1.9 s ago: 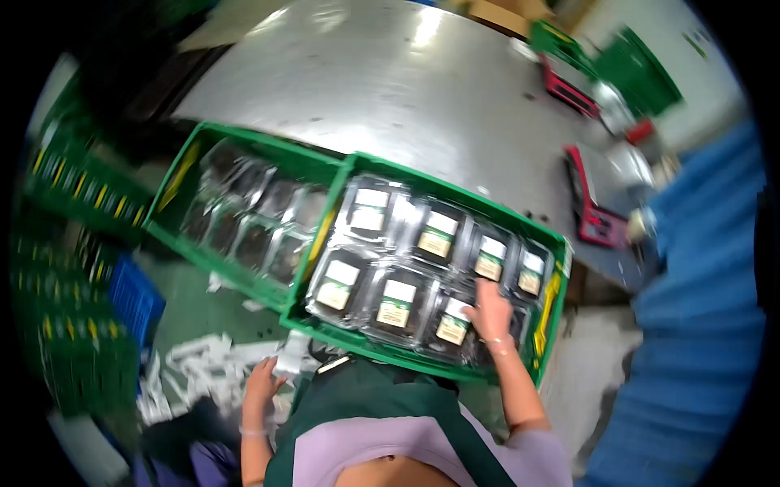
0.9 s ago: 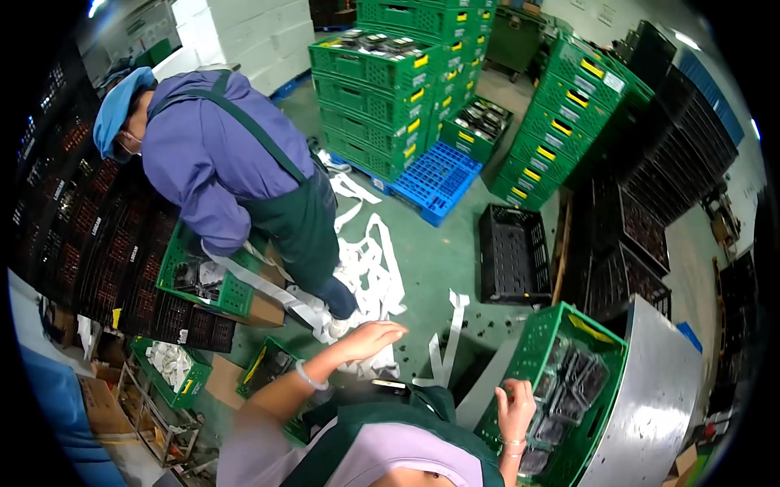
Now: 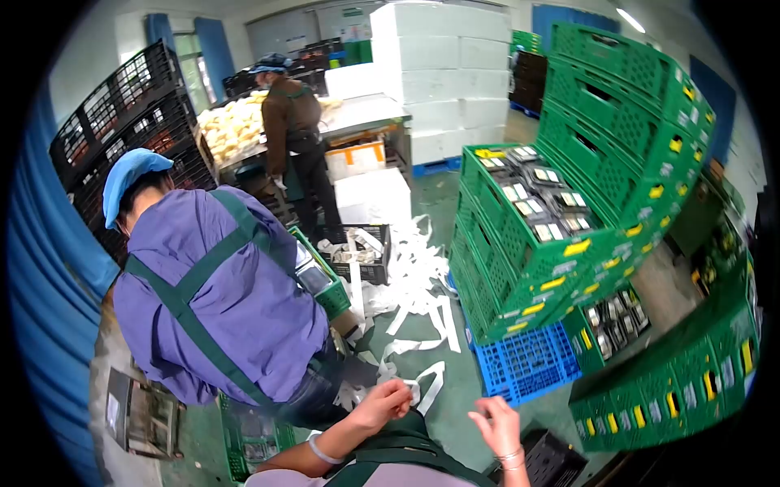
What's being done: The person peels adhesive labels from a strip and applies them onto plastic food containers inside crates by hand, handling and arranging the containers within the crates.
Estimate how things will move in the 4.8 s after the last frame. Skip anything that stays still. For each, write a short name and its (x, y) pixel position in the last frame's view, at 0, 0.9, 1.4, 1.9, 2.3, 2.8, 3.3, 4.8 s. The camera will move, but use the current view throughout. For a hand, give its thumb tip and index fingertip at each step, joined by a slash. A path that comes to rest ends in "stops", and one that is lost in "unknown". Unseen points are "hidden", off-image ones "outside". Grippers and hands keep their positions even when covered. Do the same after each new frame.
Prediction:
left hand: (408, 388)/(409, 397) (379, 201)/(385, 208) (357, 158)/(363, 166) (314, 158)/(321, 163) (308, 143)/(312, 146) (319, 140)/(322, 141) (331, 136)/(332, 138) (350, 153)/(351, 155)
right hand: (471, 415)/(480, 407) (430, 226)/(431, 221) (398, 154)/(396, 151) (384, 149)/(382, 147) (393, 148)/(394, 147) (374, 139)/(373, 140) (363, 143)/(360, 144) (355, 146)/(350, 149)

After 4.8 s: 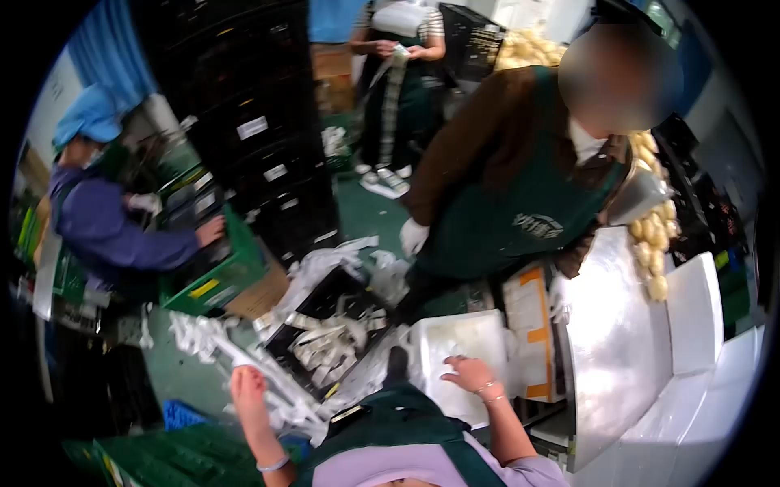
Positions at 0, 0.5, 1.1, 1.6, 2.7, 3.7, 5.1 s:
long strip of labels: hidden hidden hidden hidden hidden (408, 128) (489, 270)
left hand: (246, 371)/(251, 371) (288, 287)/(295, 288) (311, 285)/(316, 285) (356, 282)/(359, 283) (408, 98)/(407, 88) (390, 122)/(395, 127) (491, 254)/(488, 261)
right hand: (442, 378)/(446, 364) (547, 314)/(557, 312) (554, 340)/(578, 329) (554, 339)/(578, 328) (551, 331)/(561, 328) (380, 154)/(390, 151) (493, 304)/(488, 303)

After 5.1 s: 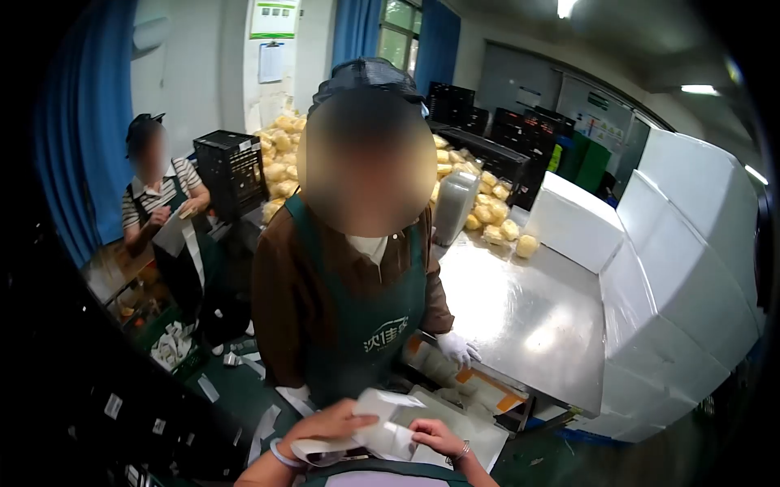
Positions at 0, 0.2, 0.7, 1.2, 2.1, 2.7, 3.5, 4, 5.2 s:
long strip of labels: (383, 422) (350, 424) (290, 429) (271, 435) (451, 434) (370, 425) (377, 370) (358, 422) (310, 381)
left hand: (374, 421)/(376, 420) (332, 401)/(338, 410) (174, 385)/(177, 378) (191, 395)/(191, 385) (435, 448)/(431, 439) (353, 409)/(363, 412) (314, 415)/(313, 410) (353, 437)/(358, 428) (262, 288)/(261, 311)
right hand: (410, 439)/(405, 438) (440, 447)/(434, 443) (477, 460)/(472, 452) (458, 449)/(460, 445) (466, 454)/(466, 454) (454, 443)/(440, 448) (459, 315)/(455, 311) (365, 424)/(365, 418) (400, 481)/(403, 477)

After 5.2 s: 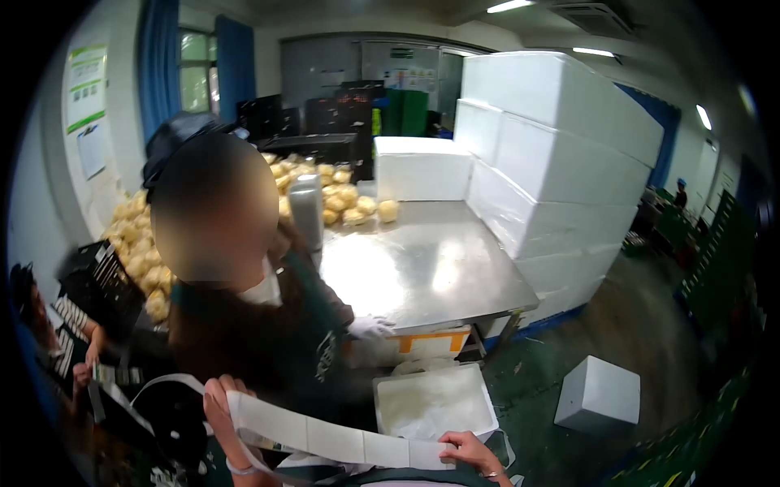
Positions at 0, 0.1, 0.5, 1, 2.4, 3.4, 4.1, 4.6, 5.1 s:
long strip of labels: (311, 436) (343, 420) (563, 375) (655, 395) outside hidden hidden hidden hidden
left hand: (216, 389)/(229, 409) (260, 378)/(273, 400) (521, 349)/(522, 354) (628, 346)/(627, 349) unknown
right hand: (442, 453)/(440, 450) (465, 448)/(467, 447) (598, 412)/(601, 416) (674, 421)/(671, 428) outside unknown

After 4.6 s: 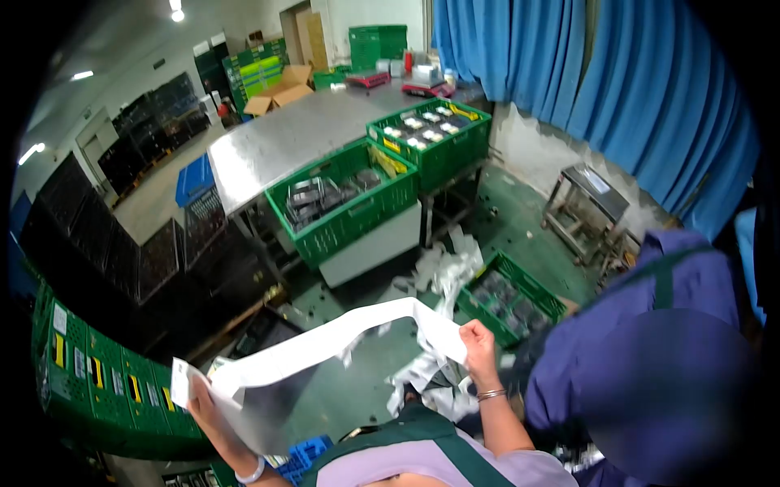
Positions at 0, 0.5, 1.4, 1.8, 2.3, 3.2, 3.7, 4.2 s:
long strip of labels: (305, 348) (283, 266) (398, 140) (416, 136) (423, 131) (405, 134) (369, 165) (288, 215)
left hand: (192, 378)/(206, 383) (193, 279)/(189, 281) (396, 148)/(396, 149) (412, 138)/(410, 140) (425, 135)/(424, 137) (399, 129)/(392, 134) (356, 166)/(355, 164) (288, 210)/(285, 214)
right hand: (457, 325)/(457, 332) (333, 225)/(339, 231) (396, 133)/(392, 133) (412, 129)/(410, 129) (427, 124)/(425, 122) (460, 119)/(455, 111) (366, 129)/(364, 128) (325, 184)/(327, 183)

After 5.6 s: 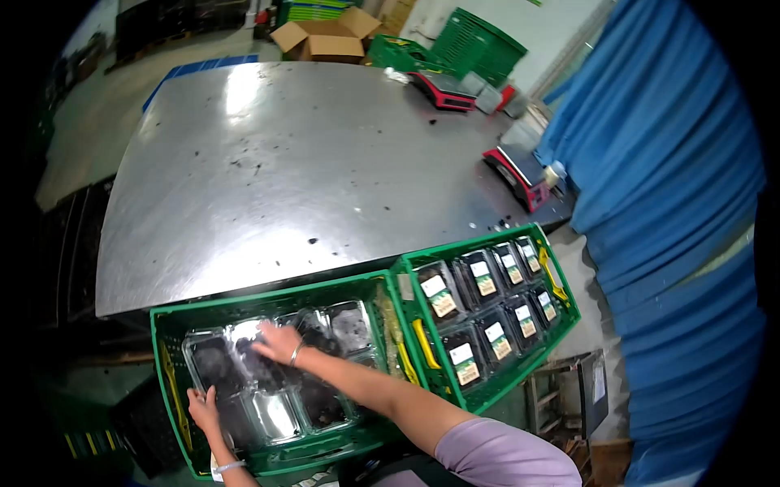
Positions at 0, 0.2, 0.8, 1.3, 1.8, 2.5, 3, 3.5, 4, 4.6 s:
long strip of labels: hidden hidden hidden (542, 401) (520, 466) (508, 453) (529, 406) (545, 381) (556, 369) (550, 360)
clear plastic food container: (213, 360) (238, 355) (561, 310) hidden hidden (518, 305) stops
clear plastic food container: (253, 348) (283, 355) (575, 304) hidden hidden (544, 299) stops
clear plastic food container: (236, 420) (236, 410) (469, 339) (480, 319) stops
green and white adhesive label: hidden hidden hidden hidden hidden hidden hidden hidden (528, 311) (564, 298)
left hand: (212, 389)/(199, 396) (215, 401)/(204, 409) (500, 386)/(480, 390) (544, 404)/(532, 389) (522, 472)/(514, 468) (497, 446)/(492, 443) (528, 412)/(519, 405) (536, 382)/(526, 376) (554, 374)/(551, 368) (552, 362)/(544, 358)
right hand: (255, 347)/(259, 328) (265, 347)/(269, 329) (577, 285)/(580, 272) (542, 399)/(542, 392) (520, 463)/(519, 458) (509, 442)/(505, 435) (494, 326)/(494, 307) (551, 365)/(546, 361) (528, 311)/(527, 292) (569, 315)/(566, 315)

